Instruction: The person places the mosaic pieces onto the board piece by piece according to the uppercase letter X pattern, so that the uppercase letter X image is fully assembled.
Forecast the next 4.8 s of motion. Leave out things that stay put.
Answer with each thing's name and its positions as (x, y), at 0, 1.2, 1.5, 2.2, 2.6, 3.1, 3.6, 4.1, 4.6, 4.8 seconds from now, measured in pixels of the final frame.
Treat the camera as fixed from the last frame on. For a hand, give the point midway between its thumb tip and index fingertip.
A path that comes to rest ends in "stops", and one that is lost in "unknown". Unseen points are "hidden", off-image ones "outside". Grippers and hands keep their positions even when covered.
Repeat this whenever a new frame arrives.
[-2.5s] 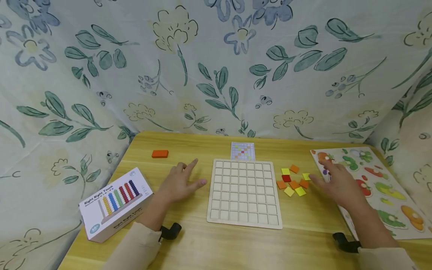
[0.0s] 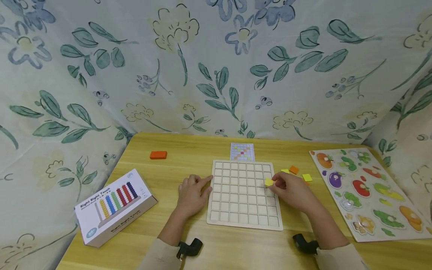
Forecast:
yellow square tile: (269, 182) (228, 172) stops
orange square tile: (294, 170) (294, 170) (294, 170) (294, 170) (294, 170) (295, 170) (295, 170) (295, 169) (287, 167) (280, 168)
right hand: (274, 186) (232, 174) (231, 174) (248, 170) (273, 165) (296, 167) (302, 172) (302, 171) (292, 168) (286, 170)

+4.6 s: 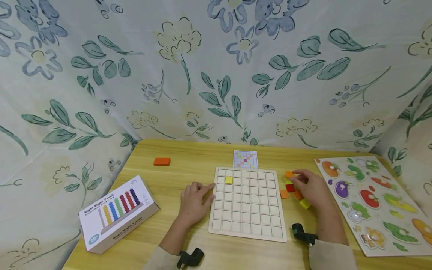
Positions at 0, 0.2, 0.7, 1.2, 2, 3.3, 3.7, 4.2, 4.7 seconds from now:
orange square tile: (290, 175) (283, 176) (268, 180) (263, 183) stops
yellow square tile: (311, 186) (311, 186) (311, 186) (311, 186) (311, 186) (311, 186) (310, 185) (284, 178) (247, 183)
right hand: (296, 176) (289, 178) (274, 182) (269, 184) (275, 182) (321, 188) (319, 187) (290, 181) (253, 186)

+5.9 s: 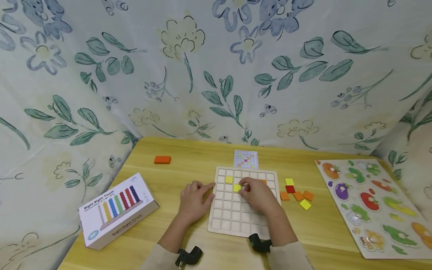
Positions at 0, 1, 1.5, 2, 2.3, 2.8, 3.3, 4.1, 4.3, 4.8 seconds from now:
orange square tile: (298, 197) (298, 197) (299, 196) (299, 195) (298, 193) (298, 192) (290, 185) (267, 186) (260, 187) (256, 190)
right hand: (243, 189) (301, 187) (304, 196) (305, 196) (305, 196) (305, 195) (296, 188) (272, 188) (265, 190) (260, 193)

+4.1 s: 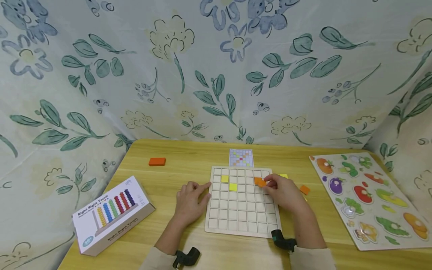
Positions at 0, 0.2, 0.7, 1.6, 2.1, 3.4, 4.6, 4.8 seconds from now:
orange square tile: (262, 184) (255, 185) (251, 188) stops
red square tile: (284, 185) (284, 185) (284, 185) (283, 185) (283, 184) (283, 184) (276, 182) (269, 183)
right hand: (267, 186) (260, 188) (256, 190) (274, 185) (292, 185) (289, 186) (282, 185) (275, 187)

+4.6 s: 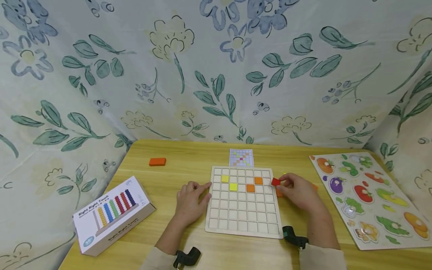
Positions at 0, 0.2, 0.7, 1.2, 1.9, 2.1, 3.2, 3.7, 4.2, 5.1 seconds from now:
red square tile: (276, 181) (270, 183) (256, 189) (244, 195) stops
orange square tile: (279, 193) (279, 193) (279, 193) (279, 193) (279, 193) (279, 193) (279, 193) (281, 193) (280, 190) (271, 190)
right hand: (282, 185) (276, 187) (262, 192) (250, 198) (247, 199) (248, 199) (288, 193) (287, 196) (287, 193) (277, 193)

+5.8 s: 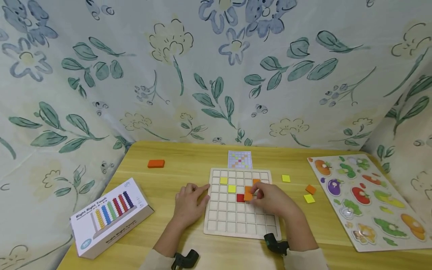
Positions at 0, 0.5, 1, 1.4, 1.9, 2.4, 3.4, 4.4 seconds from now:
orange square tile: (248, 197) (239, 202) (233, 206) stops
yellow square tile: (286, 178) (286, 178) (286, 178) (286, 178) (286, 178) (285, 179) (284, 181) (259, 197)
right hand: (255, 200) (245, 206) (238, 210) (236, 210) (248, 199) (279, 184) (290, 183) (263, 201)

